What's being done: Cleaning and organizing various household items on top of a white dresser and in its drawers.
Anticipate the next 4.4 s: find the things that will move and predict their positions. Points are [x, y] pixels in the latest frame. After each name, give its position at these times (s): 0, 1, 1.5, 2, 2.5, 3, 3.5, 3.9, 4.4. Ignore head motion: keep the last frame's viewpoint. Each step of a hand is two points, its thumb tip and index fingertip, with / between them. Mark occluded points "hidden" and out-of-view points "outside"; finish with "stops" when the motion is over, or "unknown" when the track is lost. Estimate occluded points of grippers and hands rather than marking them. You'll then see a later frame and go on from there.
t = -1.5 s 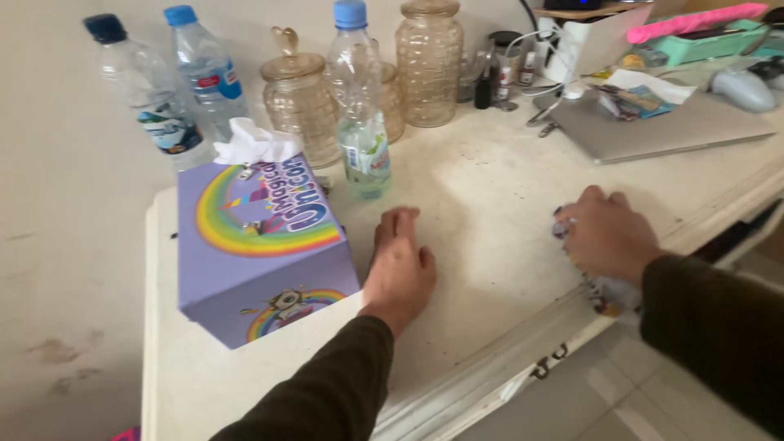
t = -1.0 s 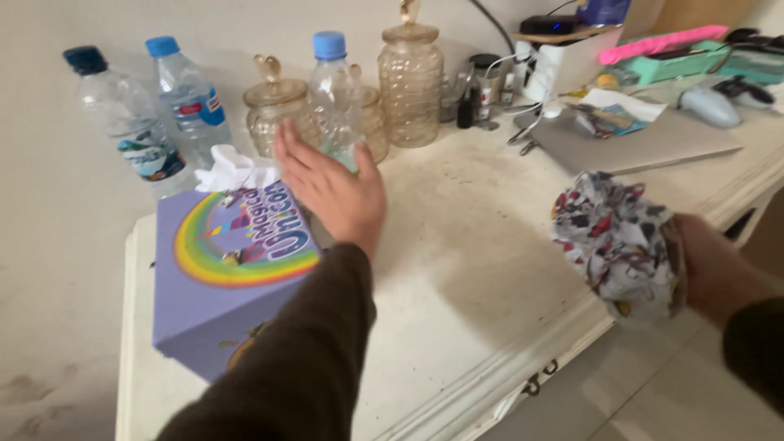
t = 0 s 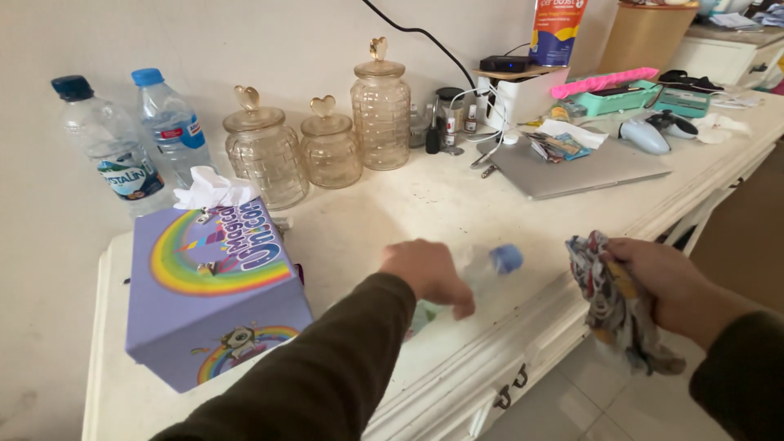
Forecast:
patterned cleaning cloth: [616, 303] [496, 283] [538, 278] [558, 303] [553, 303] [554, 301] [555, 303] [552, 304] [565, 259]
Le Minerale plastic bottle with blue cap: [466, 282] [359, 172] [344, 166] [332, 158] stops
left hand: [459, 315]/[440, 288] [389, 181]/[350, 166] [390, 215]/[318, 189] [354, 245]/[310, 221] [370, 272]/[352, 255] stops
right hand: [612, 245]/[598, 254] [497, 326]/[464, 290] [513, 252]/[506, 245] [528, 260]/[511, 251] [516, 257]/[505, 250] [519, 263]/[505, 255] [523, 252]/[514, 243] [520, 256]/[504, 254] [545, 206]/[553, 220]

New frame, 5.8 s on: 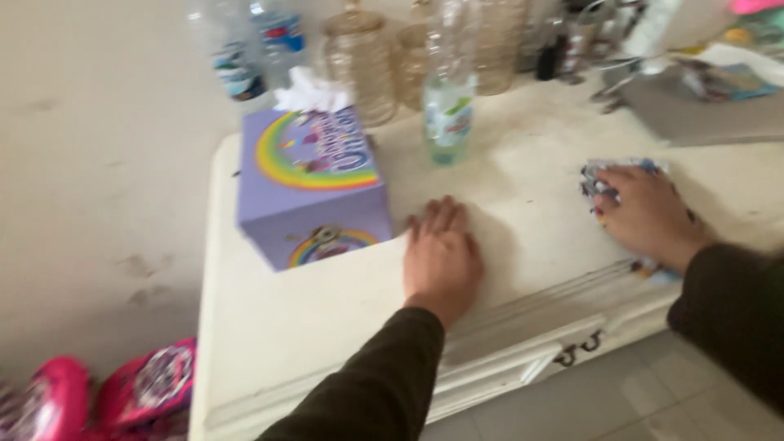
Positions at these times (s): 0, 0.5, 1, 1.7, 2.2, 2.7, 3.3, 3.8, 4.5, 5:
patterned cleaning cloth: [625, 208] [467, 259] [516, 270] [517, 356] [273, 345] [296, 356] [275, 397] [266, 405] [242, 401] [441, 374]
left hand: [463, 239]/[457, 206] [363, 244]/[363, 255] [290, 286]/[291, 281] [272, 294]/[225, 278] [231, 300]/[230, 288] [241, 312]/[269, 310] [220, 346]/[247, 334] [222, 326]/[251, 314] [216, 327]/[190, 305] [301, 355]/[303, 324]
right hand: [598, 200]/[600, 176] [471, 288]/[447, 268] [509, 293]/[496, 267] [489, 291]/[486, 278] [266, 377]/[257, 354] [288, 395]/[276, 350] [186, 403]/[197, 378] [190, 417]/[204, 403] outside/[208, 433] [436, 391]/[414, 359]

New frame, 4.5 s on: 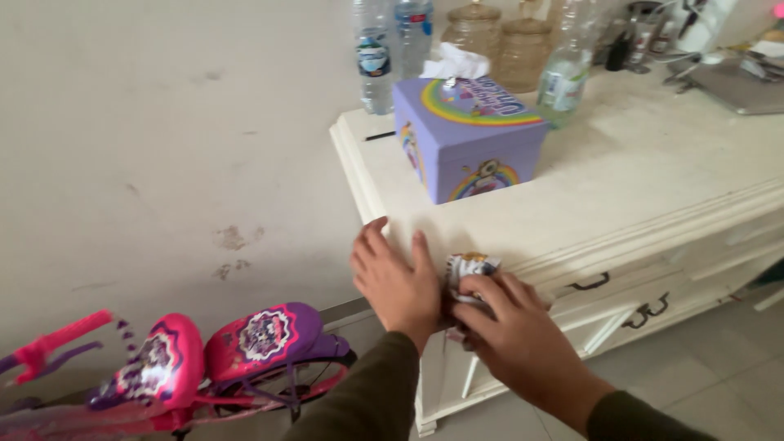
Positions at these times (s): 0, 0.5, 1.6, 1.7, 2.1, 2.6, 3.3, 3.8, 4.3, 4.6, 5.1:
patterned cleaning cloth: [473, 282] [613, 273] outside outside [768, 163] [727, 124] [660, 116] [645, 116] [765, 143] outside outside
silver laptop: [741, 86] [741, 86] [741, 86] [741, 86] [741, 86] [741, 86] [741, 86] [741, 86] [741, 86] [741, 86] outside
left hand: [417, 237]/[384, 223] [499, 256]/[497, 231] [750, 188]/[711, 167] [723, 163]/[697, 164] [677, 135]/[669, 139] [638, 117]/[626, 107] [626, 113]/[605, 98] [620, 106]/[611, 97] [633, 108]/[625, 94] [695, 121]/[686, 106] [737, 110]/[716, 98]
right hand: [461, 342]/[448, 307] [611, 287]/[583, 265] outside outside [724, 181]/[700, 158] [689, 127]/[672, 111] [616, 104]/[601, 104] [610, 97]/[598, 95] [702, 131]/[687, 121] [769, 134]/[753, 129] outside

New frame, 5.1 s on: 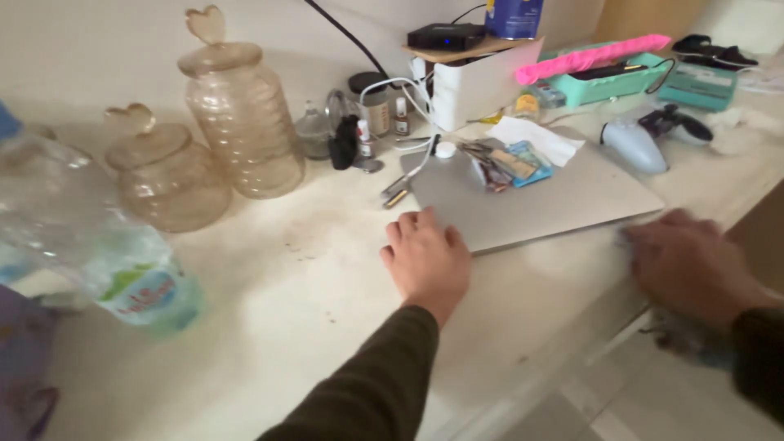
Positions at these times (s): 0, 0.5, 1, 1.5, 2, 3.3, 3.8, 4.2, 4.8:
patterned cleaning cloth: [686, 312] [664, 249] [672, 247] [696, 251] [613, 272] [481, 253] [486, 243] [605, 228] [757, 224]
silver laptop: [529, 190] [521, 193] [533, 196] [548, 226] [460, 263] [332, 274] stops
small white bottle cap: [446, 149] [452, 153] [473, 146] [476, 174] [375, 209] hidden hidden hidden hidden
left hand: [452, 233]/[432, 213] [422, 195]/[391, 206] [446, 217]/[425, 226] [482, 266]/[454, 281] [381, 327]/[372, 350] [280, 204]/[254, 200] [331, 147]/[336, 166] [531, 184]/[520, 200] [670, 233]/[642, 213]
right hand: [632, 242]/[619, 234] [622, 186]/[631, 204] [608, 199]/[640, 210] [629, 219]/[652, 229] [546, 246]/[573, 246] [428, 212]/[442, 185] [437, 185]/[440, 167] [577, 169]/[581, 153] [727, 160]/[738, 137]

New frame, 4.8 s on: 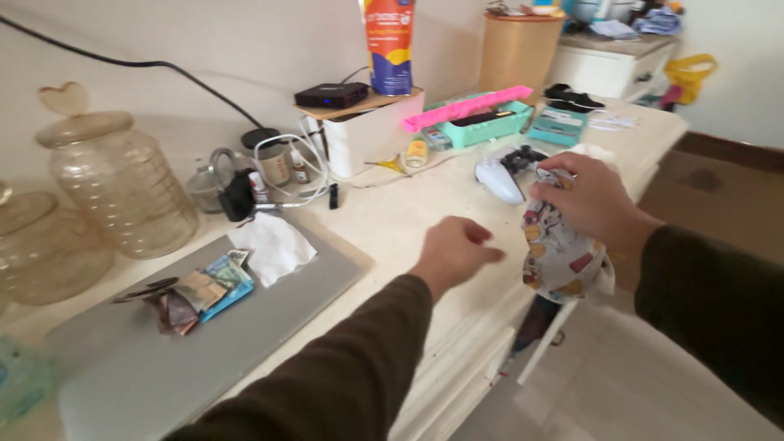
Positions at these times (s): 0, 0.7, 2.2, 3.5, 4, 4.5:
patterned cleaning cloth: [564, 243] [433, 251] [509, 195] [536, 193] [470, 223] [468, 208]
white and black game controller: [512, 172] [512, 172] hidden [479, 151] [436, 157] [489, 98]
left hand: [500, 257]/[485, 241] [269, 218]/[261, 206] [470, 120]/[461, 117] [492, 149]/[477, 151] [449, 152]/[424, 161] [493, 105]/[466, 79]
right hand: [534, 194]/[542, 173] [379, 214]/[382, 200] [495, 118]/[495, 126] [552, 128]/[545, 133] [462, 155]/[469, 171] [492, 99]/[484, 109]

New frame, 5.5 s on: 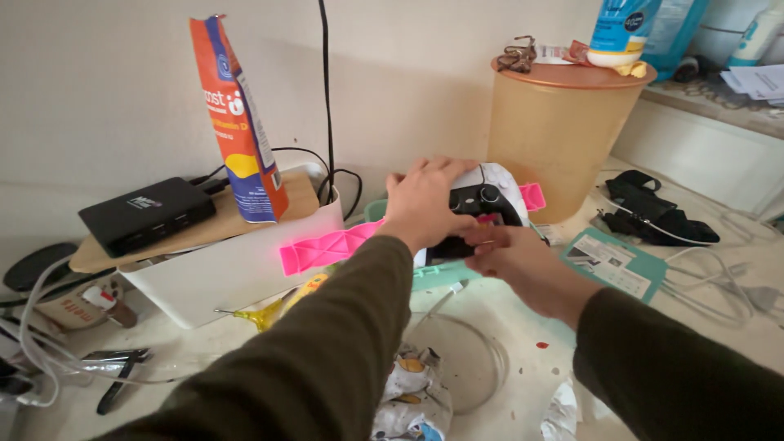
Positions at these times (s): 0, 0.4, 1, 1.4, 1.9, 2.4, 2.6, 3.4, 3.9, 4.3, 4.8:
patterned cleaning cloth: [414, 394] [414, 394] [414, 394] [414, 394] [414, 394] [435, 321] [438, 396] outside stops
white and black game controller: [478, 208] [476, 203] [456, 180] [444, 192] [430, 190] stops
long pink plastic stick: [380, 235] [412, 221] [417, 216] [421, 231] [346, 271] [302, 288] stops
white charging cable: [472, 337] [472, 337] [472, 337] [472, 337] [472, 337] [302, 331] [292, 310] [233, 285] [104, 233] [32, 136] outside
left hand: [468, 229]/[472, 167] [468, 260]/[432, 167] [428, 199]/[395, 168] [415, 203]/[389, 194] [284, 256]/[284, 257] [220, 392]/[220, 391] [180, 371]/[191, 372] outside/[14, 292] outside outside outside
right hand: [473, 258]/[467, 244] [477, 246]/[463, 240] [464, 219]/[462, 214] [462, 236]/[467, 229] [343, 329]/[367, 319] [390, 330]/[408, 314] [401, 378]/[420, 372] [226, 393]/[250, 365] [181, 259]/[201, 259] [67, 111]/[100, 102] [109, 339]/[115, 330]

